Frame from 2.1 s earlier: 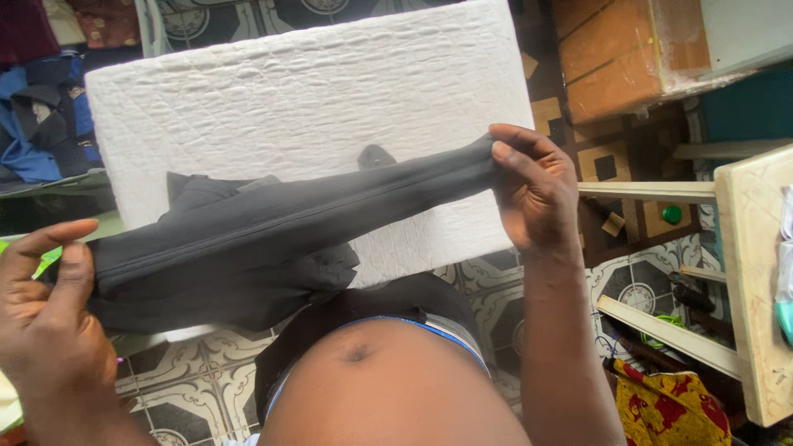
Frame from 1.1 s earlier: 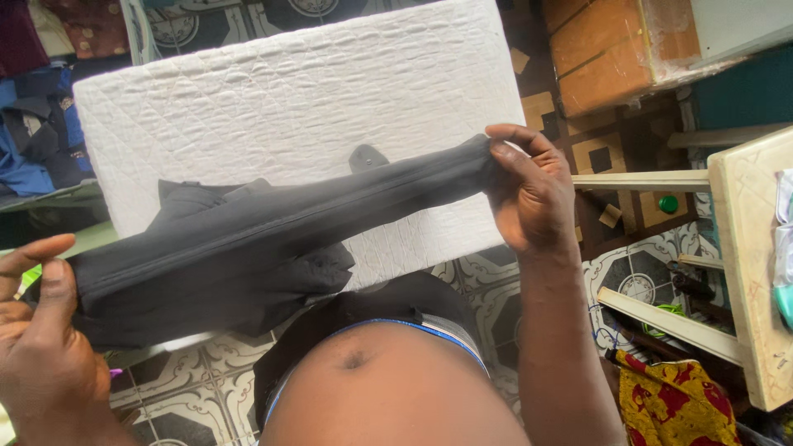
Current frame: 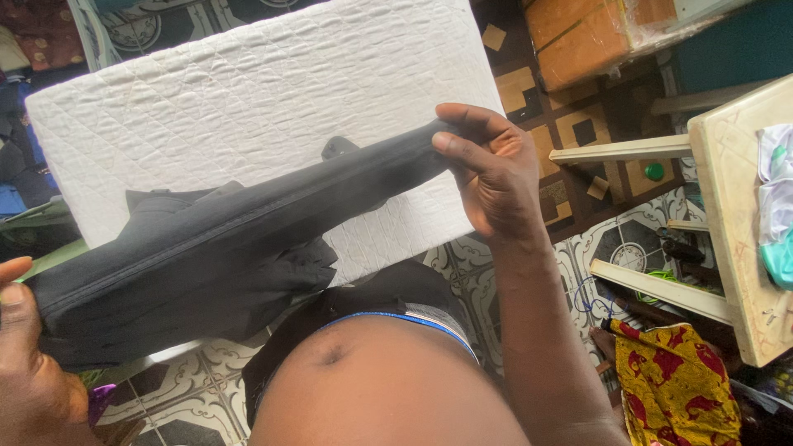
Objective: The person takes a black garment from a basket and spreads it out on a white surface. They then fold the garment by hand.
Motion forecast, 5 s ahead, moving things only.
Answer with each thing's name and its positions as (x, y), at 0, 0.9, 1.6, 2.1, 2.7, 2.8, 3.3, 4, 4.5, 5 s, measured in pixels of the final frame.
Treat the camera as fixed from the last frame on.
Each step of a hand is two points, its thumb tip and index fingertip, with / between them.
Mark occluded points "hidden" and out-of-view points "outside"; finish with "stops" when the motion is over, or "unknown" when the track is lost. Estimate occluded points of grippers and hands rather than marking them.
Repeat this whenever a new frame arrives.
dark grey shirt: (211, 254) (227, 250) (245, 232) (236, 238) (316, 199) (347, 196) (339, 200) (324, 189) (330, 190) (279, 200)
left hand: (4, 295)/(32, 259) (44, 265)/(48, 257) (58, 303)/(29, 249) (70, 261)/(37, 230) (199, 250)/(184, 231) (205, 270)/(186, 256) (278, 262)/(243, 252) (233, 235)/(240, 230) (326, 254)/(286, 211) (158, 229)/(190, 218)
right hand: (442, 142)/(445, 111) (470, 132)/(473, 115) (610, 99)/(614, 100) (506, 99)/(530, 70) (474, 117)/(478, 99) (565, 112)/(566, 90) (424, 166)/(438, 142) (336, 261)/(315, 220) (328, 193)/(328, 197) (357, 131)/(346, 127)

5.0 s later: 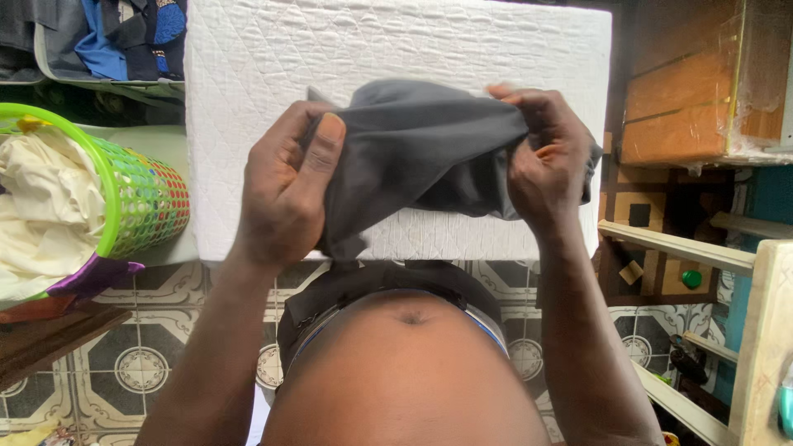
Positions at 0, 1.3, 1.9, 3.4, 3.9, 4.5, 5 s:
dark grey shirt: (428, 149) (409, 188) (430, 179) (423, 164) (427, 169) (429, 159) (431, 171)
left hand: (341, 128)/(359, 130) outside (408, 195)/(402, 199) (373, 174)/(366, 214) (370, 182)/(400, 195) (355, 177)/(357, 183) (342, 173)/(367, 161)
right hand: (509, 114)/(503, 107) (463, 221)/(450, 227) (479, 217)/(453, 203) (456, 176)/(468, 143) (477, 174)/(467, 149) (506, 149)/(493, 133) (537, 150)/(524, 122)

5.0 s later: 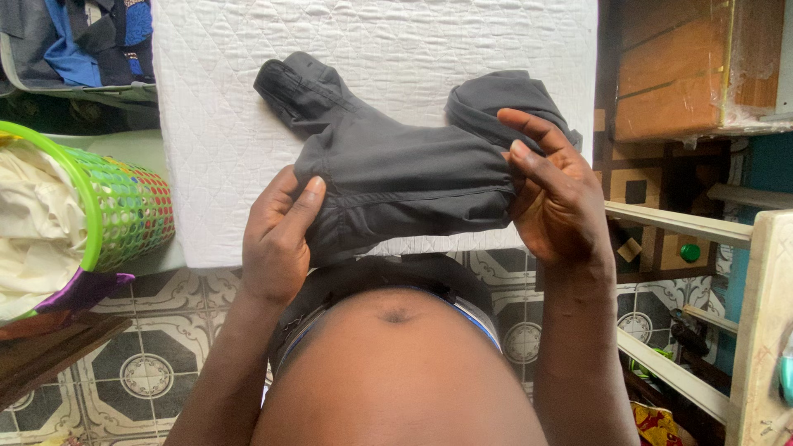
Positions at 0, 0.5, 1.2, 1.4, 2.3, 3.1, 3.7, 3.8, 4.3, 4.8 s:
dark grey shirt: (409, 173) (407, 190) (416, 192) (414, 200) (454, 175) (466, 184) (340, 198) (312, 182) (360, 220) (358, 213)
left hand: (315, 181)/(342, 167) (312, 180)/(336, 184) (349, 209)/(340, 212) (361, 211)/(360, 211) (377, 232)/(380, 218) (309, 228)/(314, 227) (176, 195)/(181, 164) (71, 209)/(76, 173) (217, 226)/(147, 171) (309, 187)/(291, 182)
right hand: (518, 145)/(504, 115) (494, 173)/(499, 131) (507, 156)/(502, 141) (472, 190)/(479, 160) (538, 160)/(561, 120) (583, 159)/(583, 136) (412, 199)/(400, 172) (453, 171)/(450, 147) (453, 215)/(477, 221) (414, 239)/(414, 179)

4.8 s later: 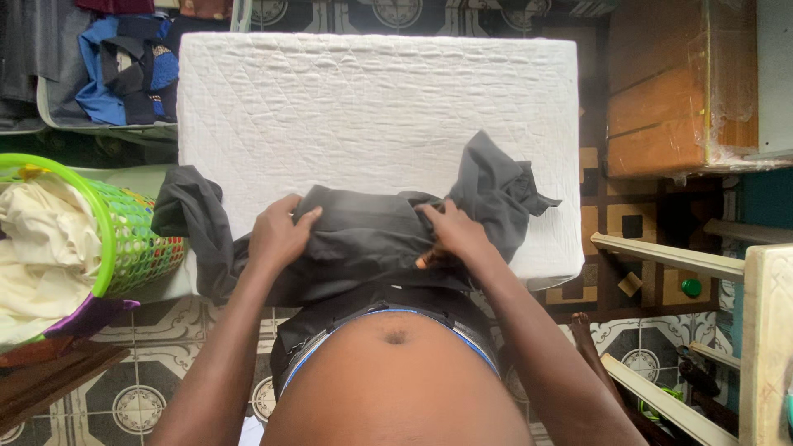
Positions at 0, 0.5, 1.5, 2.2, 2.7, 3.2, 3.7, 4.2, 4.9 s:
dark grey shirt: (365, 235) (368, 201) (406, 139) (423, 67) (385, 164) (381, 162) (381, 158) (380, 158) (379, 170)
left hand: (320, 210)/(304, 205) (332, 171)/(334, 128) (192, 46)/(198, 50) (135, 177)/(113, 168) (281, 299)/(278, 264) (329, 289)/(311, 251) (330, 261)/(327, 259) (329, 274)/(323, 266) (332, 292)/(314, 279)
right hand: (418, 262)/(419, 204) (405, 236)/(402, 197) (660, 40)/(661, 37) (719, 186)/(715, 168) (521, 294)/(515, 274) (456, 278)/(449, 263) (465, 249)/(451, 240) (462, 287)/(465, 275) (478, 277)/(488, 271)

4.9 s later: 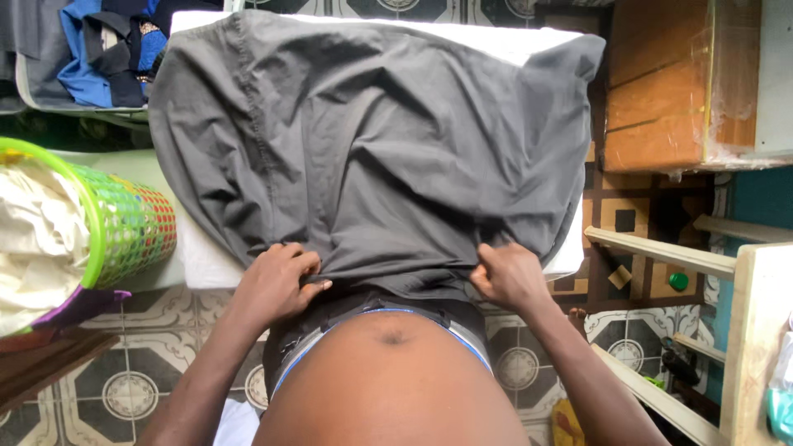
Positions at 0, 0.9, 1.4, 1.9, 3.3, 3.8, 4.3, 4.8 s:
dark grey shirt: (378, 155) (388, 155) (383, 160) (389, 154) (396, 143) (385, 128) (393, 152) (396, 142)
left hand: (329, 281)/(310, 267) (300, 271)/(265, 194) (263, 143)/(246, 141) (328, 151)/(314, 154) (471, 249)/(468, 248) (362, 263)/(325, 182) (386, 286)/(373, 256) (337, 229)/(346, 227)
right hand: (478, 267)/(488, 260) (478, 247)/(515, 183) (370, 273)/(364, 251) (382, 285)/(376, 276) (480, 125)/(471, 110) (502, 222)/(521, 149) (443, 289)/(451, 268) (497, 220)/(493, 202)

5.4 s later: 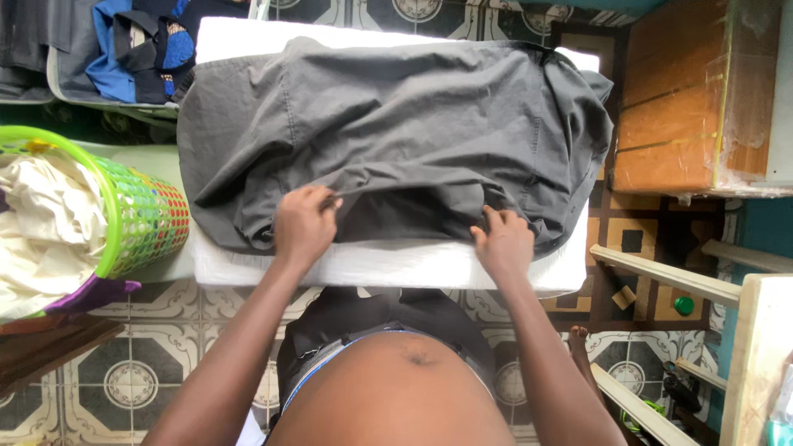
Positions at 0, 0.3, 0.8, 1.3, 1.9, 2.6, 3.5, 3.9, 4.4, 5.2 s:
dark grey shirt: (396, 142) (403, 147) (414, 161) (561, 84) (443, 159) (430, 157) (383, 164) (349, 201) (419, 215) outside
left hand: (338, 206)/(331, 196) (410, 233)/(412, 218) (261, 150)/(269, 150) unknown
right hand: (472, 228)/(487, 203) (409, 237)/(424, 193) (520, 210)/(520, 186) (721, 157)/(723, 139) (456, 283)/(450, 261) (428, 252)/(444, 226) (401, 255)/(409, 224) (451, 266)/(452, 255) (558, 300)/(564, 280) outside

